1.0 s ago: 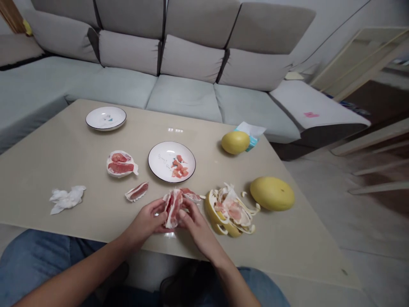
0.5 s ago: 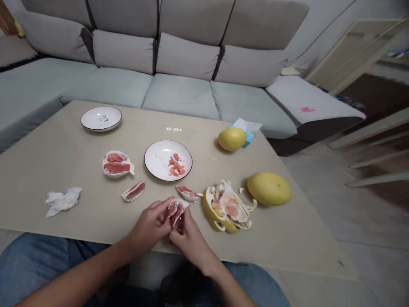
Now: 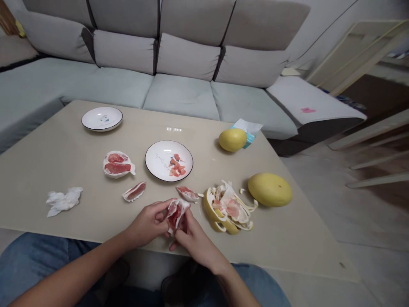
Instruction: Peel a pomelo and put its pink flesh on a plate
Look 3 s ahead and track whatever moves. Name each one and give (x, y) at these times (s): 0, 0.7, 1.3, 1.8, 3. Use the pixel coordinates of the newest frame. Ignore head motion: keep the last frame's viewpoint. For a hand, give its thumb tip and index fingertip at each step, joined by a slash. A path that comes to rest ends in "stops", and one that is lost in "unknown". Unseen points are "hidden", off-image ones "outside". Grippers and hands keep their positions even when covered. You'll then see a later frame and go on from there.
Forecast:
pink pomelo chunk with white membrane: (176, 216) (172, 217) (170, 220) (168, 230) (173, 249)
left hand: (174, 224)/(181, 203) (173, 225)/(179, 210) (172, 221)/(177, 209) (162, 231)/(173, 227) (149, 243)/(152, 256)
right hand: (170, 232)/(169, 214) (168, 229)/(165, 215) (167, 221)/(165, 220) (172, 228)/(162, 220) (178, 256)/(170, 258)

